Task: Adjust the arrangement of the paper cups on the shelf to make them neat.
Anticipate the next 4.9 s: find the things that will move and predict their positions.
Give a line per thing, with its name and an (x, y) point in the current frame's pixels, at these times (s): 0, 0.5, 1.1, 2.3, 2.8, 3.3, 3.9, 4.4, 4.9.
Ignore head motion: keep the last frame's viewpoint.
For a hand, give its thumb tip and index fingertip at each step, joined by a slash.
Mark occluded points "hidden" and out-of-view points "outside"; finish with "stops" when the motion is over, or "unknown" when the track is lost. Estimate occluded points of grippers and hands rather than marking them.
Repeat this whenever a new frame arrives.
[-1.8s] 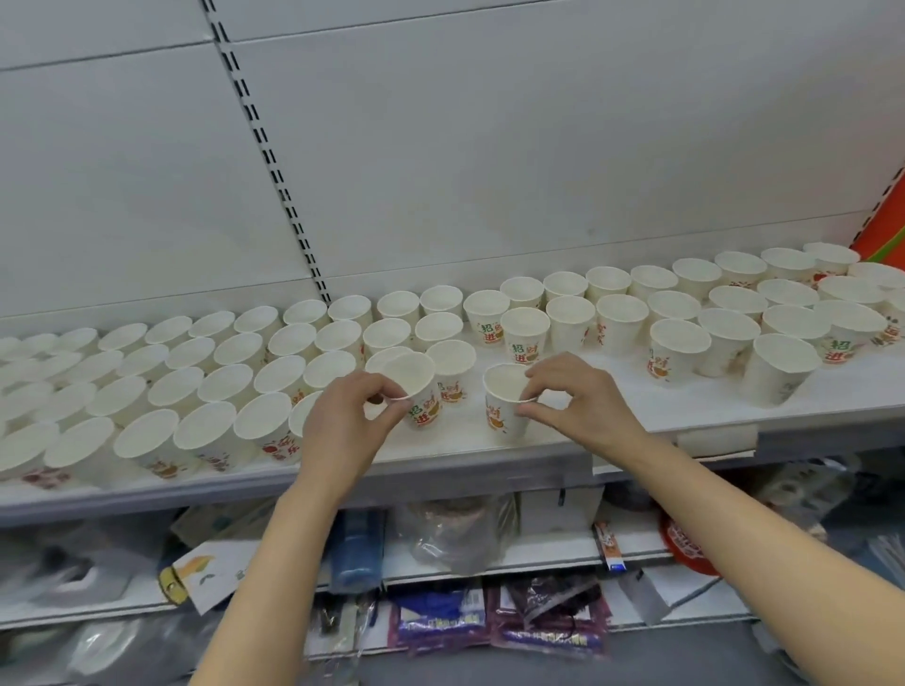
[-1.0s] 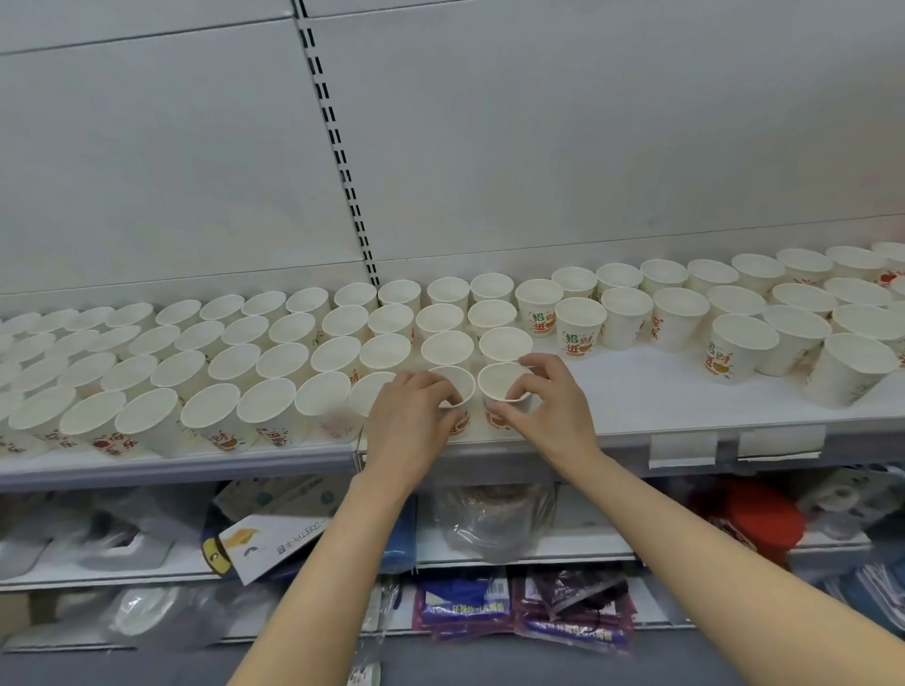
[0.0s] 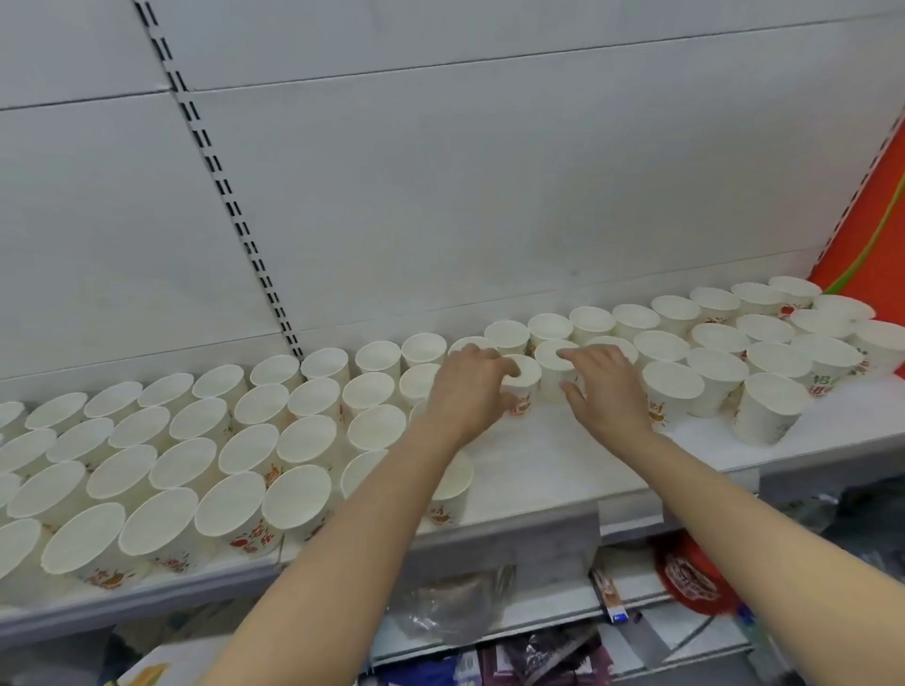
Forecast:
white printed paper cup: (519, 383) (511, 419) (507, 424) (499, 411) (485, 383) (484, 381) (484, 373) stops
white printed paper cup: (556, 366) (576, 394) (580, 408) (579, 400) (528, 380) (525, 377) (529, 367) stops
white printed paper cup: (612, 349) (612, 349) (612, 349) (612, 349) (612, 349) (612, 349) (608, 365) (564, 406) (496, 424)
white printed paper cup: (670, 392) (670, 392) (670, 392) (670, 392) (670, 392) (670, 392) (664, 396) (656, 396) (557, 422)
left hand: (516, 391)/(516, 366) (534, 427)/(519, 417) (475, 356)/(477, 356) (502, 416)/(498, 412) (482, 390)/(480, 380) (496, 381)/(490, 362) (615, 372)/(612, 359) (572, 405)/(570, 402) (498, 425)/(499, 423)
right hand: (568, 388)/(564, 359) (566, 407)/(571, 402) (521, 344)/(518, 346) (596, 414)/(590, 399) (545, 397)/(540, 377) (538, 381)/(539, 365) (683, 408)/(697, 385) (673, 406)/(673, 402) (567, 428)/(569, 423)

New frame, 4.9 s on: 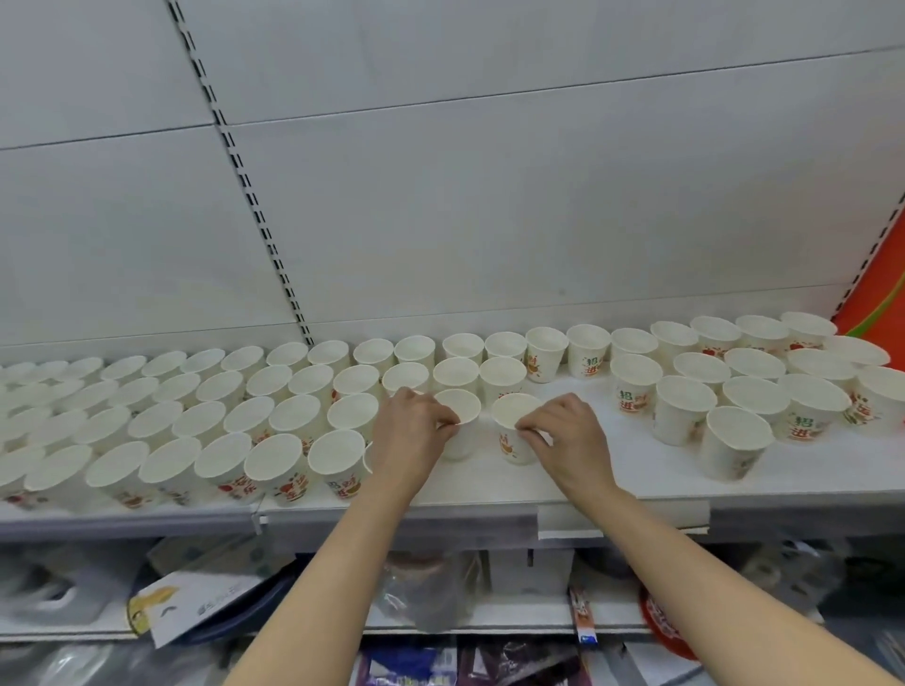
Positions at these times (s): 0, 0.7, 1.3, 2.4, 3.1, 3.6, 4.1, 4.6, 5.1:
white printed paper cup: (516, 427) (505, 418) (509, 407) stops
white printed paper cup: (683, 409) (683, 409) (683, 409) (518, 441) (450, 464) (453, 462) (452, 459) (461, 444) (461, 444)
white printed paper cup: (735, 441) (735, 441) (735, 441) (604, 455) (525, 452) (507, 453) (505, 459) stops
white printed paper cup: (635, 382) (635, 382) (635, 382) (635, 382) (635, 382) (635, 382) (635, 382) (635, 382) (606, 402)
left hand: (454, 421)/(456, 420) (474, 420)/(455, 379) (633, 443)/(617, 398) (529, 448)/(510, 456) (455, 477)/(448, 461) (450, 470)/(450, 465) (468, 465)/(457, 443) (614, 418)/(608, 398) (610, 384)/(605, 386)
right hand: (522, 434)/(522, 429) (490, 429)/(517, 385) (650, 461)/(683, 431) (615, 480)/(627, 468) (528, 457)/(535, 454) (522, 470)/(518, 448) (493, 465)/(501, 449) (636, 464)/(642, 455) (700, 391)/(708, 375)

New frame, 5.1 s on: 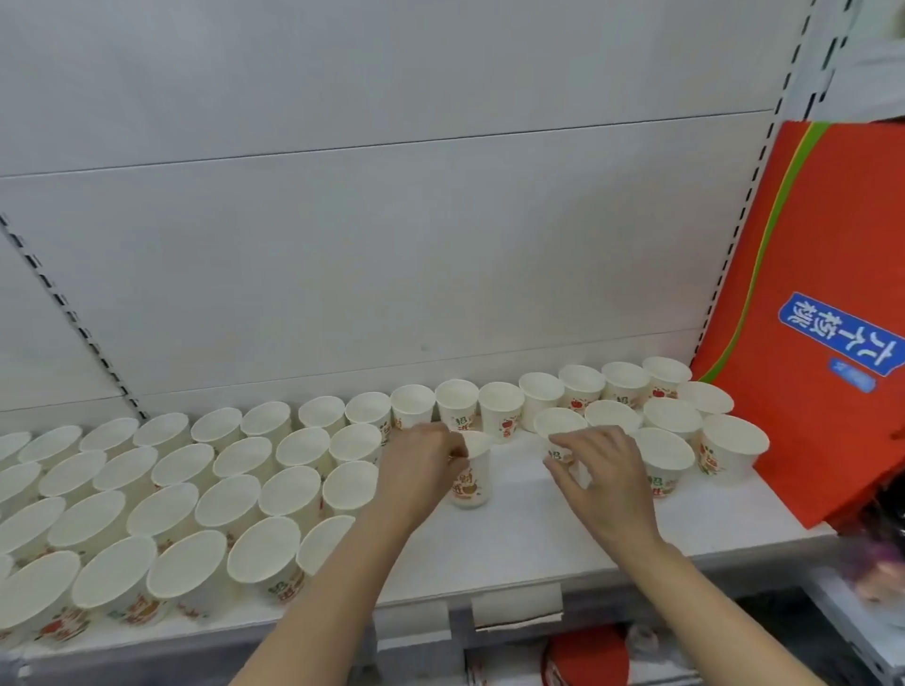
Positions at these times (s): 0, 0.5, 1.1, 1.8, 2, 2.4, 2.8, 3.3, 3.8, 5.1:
white printed paper cup: (468, 468) (426, 460) (414, 472) (414, 470) (413, 468) (415, 451) (410, 440) stops
white printed paper cup: (560, 433) (512, 460) (469, 467) (465, 467) (466, 463) (458, 452) stops
white printed paper cup: (610, 463) (610, 463) (610, 463) (610, 463) (610, 463) (610, 463) (610, 463) (586, 477) (422, 495) (411, 484)
white printed paper cup: (662, 461) (662, 461) (662, 461) (662, 461) (662, 461) (662, 461) (662, 461) (656, 461) (563, 480) (477, 496)
left hand: (463, 453)/(459, 454) (411, 456)/(415, 452) (400, 406)/(410, 400) (418, 473)/(410, 455) (424, 470)/(414, 456) (424, 452)/(418, 443) (556, 458)/(557, 443) (594, 478)/(590, 475) (412, 500)/(408, 503) (492, 435)/(493, 415)
right hand: (548, 457)/(557, 438) (512, 448)/(508, 450) (452, 402)/(453, 389) (461, 465)/(464, 448) (450, 466)/(459, 452) (453, 465)/(457, 451) (595, 464)/(598, 455) (658, 480)/(665, 456) (568, 487)/(567, 480) (580, 461)/(593, 431)

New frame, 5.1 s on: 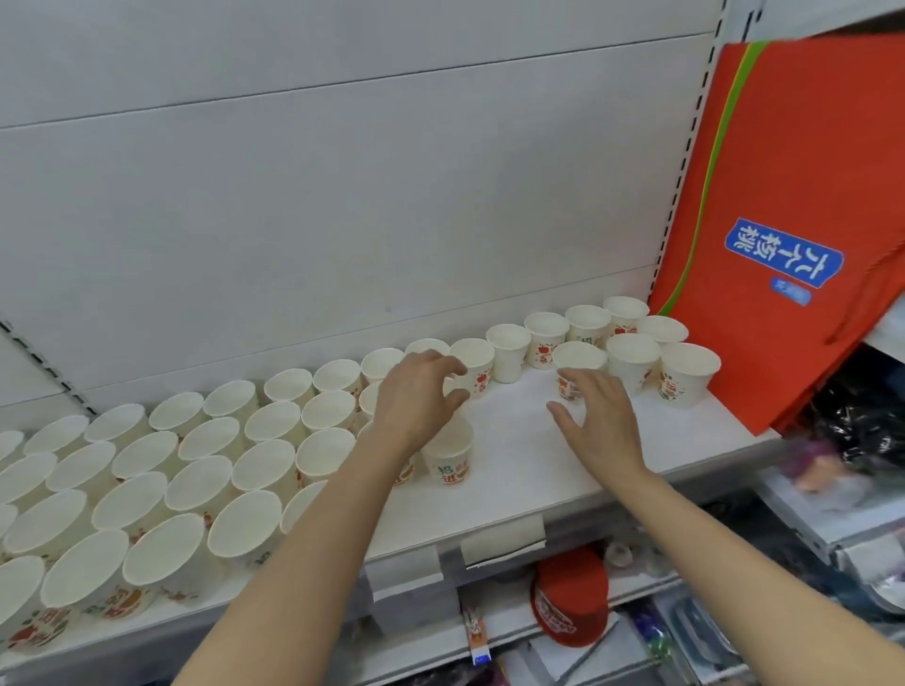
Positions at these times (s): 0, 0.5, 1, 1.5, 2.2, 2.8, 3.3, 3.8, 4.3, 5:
white printed paper cup: (577, 365) (573, 368) (572, 383) (572, 383) (539, 374) (506, 410) (380, 506) (387, 509) (390, 497) (409, 492)
white printed paper cup: (631, 359) (631, 359) (631, 359) (631, 359) (626, 356) (565, 422) (473, 495) (443, 496) (458, 478) (462, 475)
left hand: (465, 386)/(464, 366) (480, 357)/(478, 360) (478, 359)/(482, 357) (501, 339)/(493, 329) (548, 363)/(546, 363) (501, 402)/(506, 397) (389, 500)/(390, 492) (401, 520)/(394, 496) (407, 512)/(402, 492) (425, 508)/(414, 500)
right hand: (552, 401)/(561, 371) (588, 385)/(586, 370) (527, 345)/(519, 333) (531, 325)/(530, 323) (621, 364)/(624, 355) (577, 413)/(573, 407) (460, 491)/(462, 483) (432, 513)/(438, 467) (445, 508)/(468, 493) (449, 503)/(470, 495)

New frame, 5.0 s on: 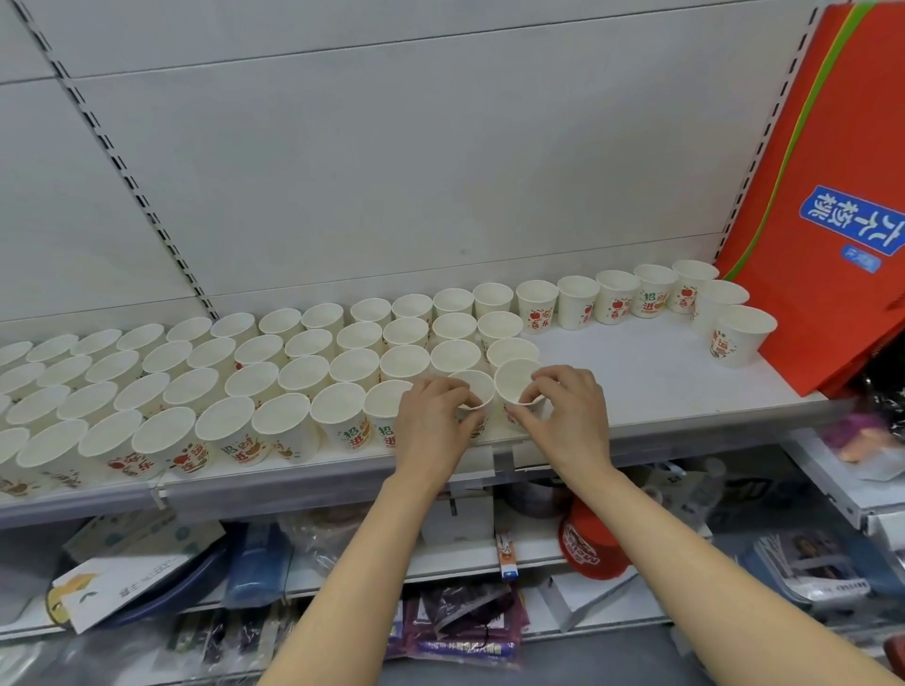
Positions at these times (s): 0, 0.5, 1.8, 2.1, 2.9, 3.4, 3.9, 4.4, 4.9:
white printed paper cup: (720, 298) (720, 298) (720, 298) (720, 298) (720, 298) (722, 299) (669, 316) (564, 328) (564, 330)
white printed paper cup: (741, 334) (741, 334) (741, 334) (741, 334) (741, 334) (741, 334) (732, 331) (615, 326) (606, 324)
left hand: (486, 413)/(477, 406) (479, 405)/(474, 394) (471, 417)/(460, 388) (485, 417)/(470, 362) (566, 363)/(551, 321) (709, 305)/(716, 283) (679, 315)/(662, 313) (578, 337)/(555, 294) (559, 339)/(550, 306)
right hand: (507, 410)/(526, 406) (510, 414)/(521, 407) (503, 413)/(534, 359) (503, 398)/(541, 347) (643, 370)/(657, 343) (745, 346)/(788, 309) (718, 338)/(752, 303) (608, 336)/(620, 302) (596, 339)/(607, 303)

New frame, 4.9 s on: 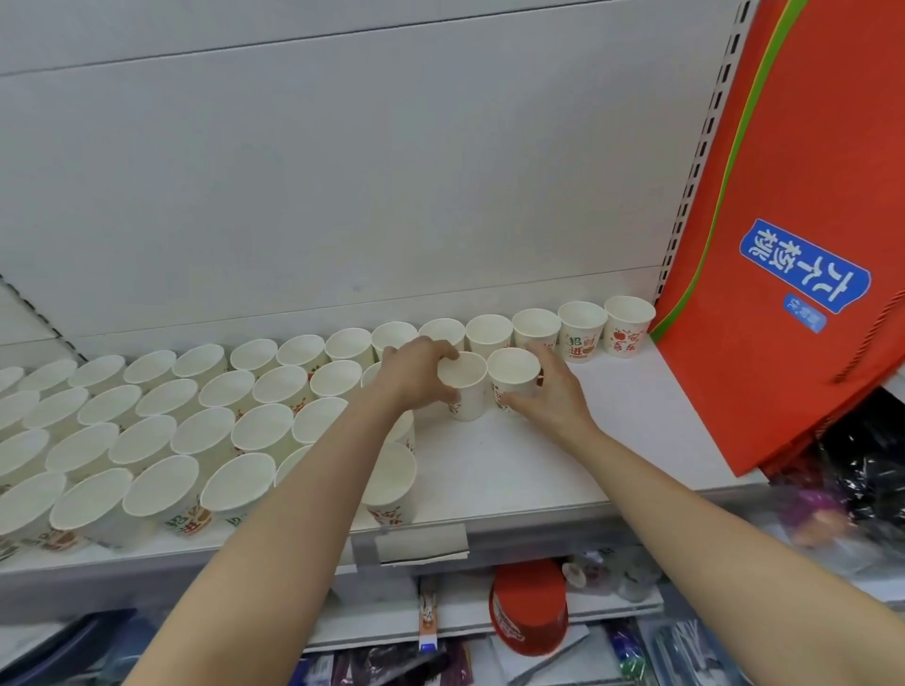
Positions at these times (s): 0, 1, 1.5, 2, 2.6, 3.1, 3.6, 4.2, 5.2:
white printed paper cup: (464, 385) (452, 379) stops
white printed paper cup: (581, 330) (581, 330) (581, 330) (588, 325) (512, 295) (447, 419) (450, 432) (438, 428) (438, 428)
white printed paper cup: (626, 324) (626, 324) (626, 324) (628, 324) (601, 331) (518, 420) (520, 432) (508, 443) (467, 471)
left hand: (459, 395)/(455, 353) (442, 381)/(442, 378) (512, 341)/(511, 341) (573, 325)/(578, 319) (502, 300)/(484, 309) (449, 423)/(437, 417) (456, 431)/(446, 415) (445, 474)/(415, 399) (489, 489)/(475, 400)
right hand: (501, 396)/(517, 351) (483, 390)/(505, 353) (582, 354)/(593, 336) (647, 348)/(652, 326) (597, 340)/(612, 339) (513, 432)/(539, 432) (510, 444)/(534, 438) (497, 454)/(522, 400) (534, 447)/(535, 396)

